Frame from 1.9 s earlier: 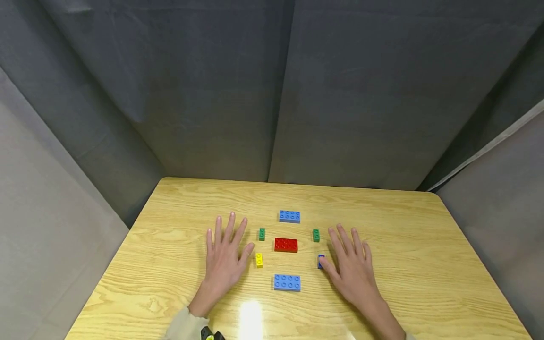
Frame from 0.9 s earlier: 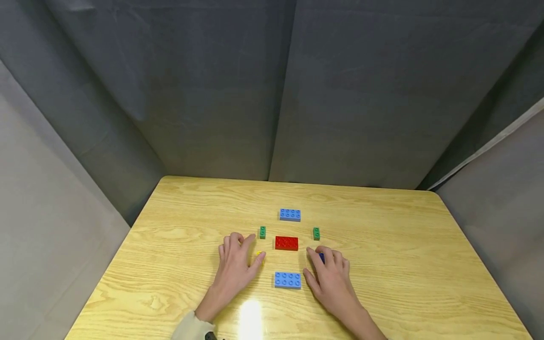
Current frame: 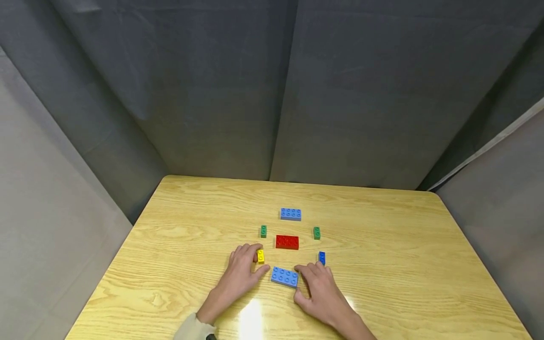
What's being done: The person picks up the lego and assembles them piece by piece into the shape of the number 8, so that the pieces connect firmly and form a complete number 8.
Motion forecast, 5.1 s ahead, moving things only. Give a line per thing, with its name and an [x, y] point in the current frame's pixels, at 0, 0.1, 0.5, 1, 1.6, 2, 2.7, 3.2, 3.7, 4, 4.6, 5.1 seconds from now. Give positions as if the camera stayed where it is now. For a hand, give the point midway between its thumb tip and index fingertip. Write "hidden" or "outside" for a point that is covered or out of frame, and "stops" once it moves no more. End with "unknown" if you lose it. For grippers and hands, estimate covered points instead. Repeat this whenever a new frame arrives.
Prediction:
small yellow lego brick: [261, 256] [261, 256] [261, 256] [262, 257] [263, 257] [263, 258] [267, 262] [269, 263] [272, 263] stops
left hand: [274, 254] [274, 254] [273, 254] [274, 256] [275, 256] [275, 257] [279, 263] [281, 264] stops

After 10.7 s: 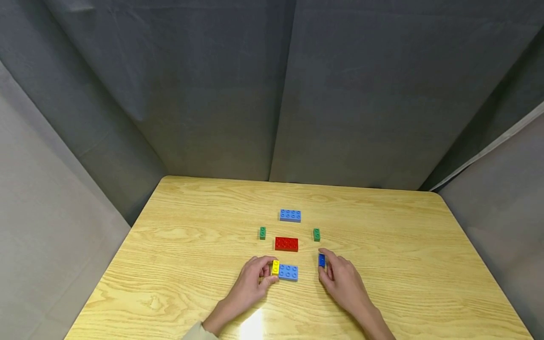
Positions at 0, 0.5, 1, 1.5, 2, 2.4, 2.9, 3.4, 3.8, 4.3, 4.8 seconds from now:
small dark blue lego brick: [321, 261] [322, 260] [321, 261] [320, 261] [318, 261] [315, 262] [311, 264] [307, 265] [300, 269] stops
right hand: [326, 256] [327, 258] [328, 259] [326, 259] [323, 259] [321, 259] [315, 261] [312, 262] [306, 265] stops

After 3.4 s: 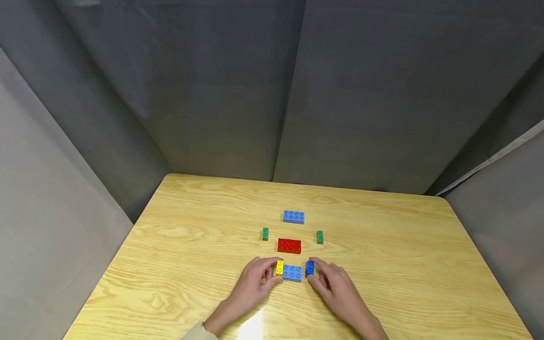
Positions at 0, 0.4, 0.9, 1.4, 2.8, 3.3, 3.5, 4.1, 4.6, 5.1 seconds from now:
left hand: [291, 266] [292, 266] [292, 266] [291, 267] [292, 267] [292, 266] [292, 266] [288, 260] [287, 250] [288, 242]

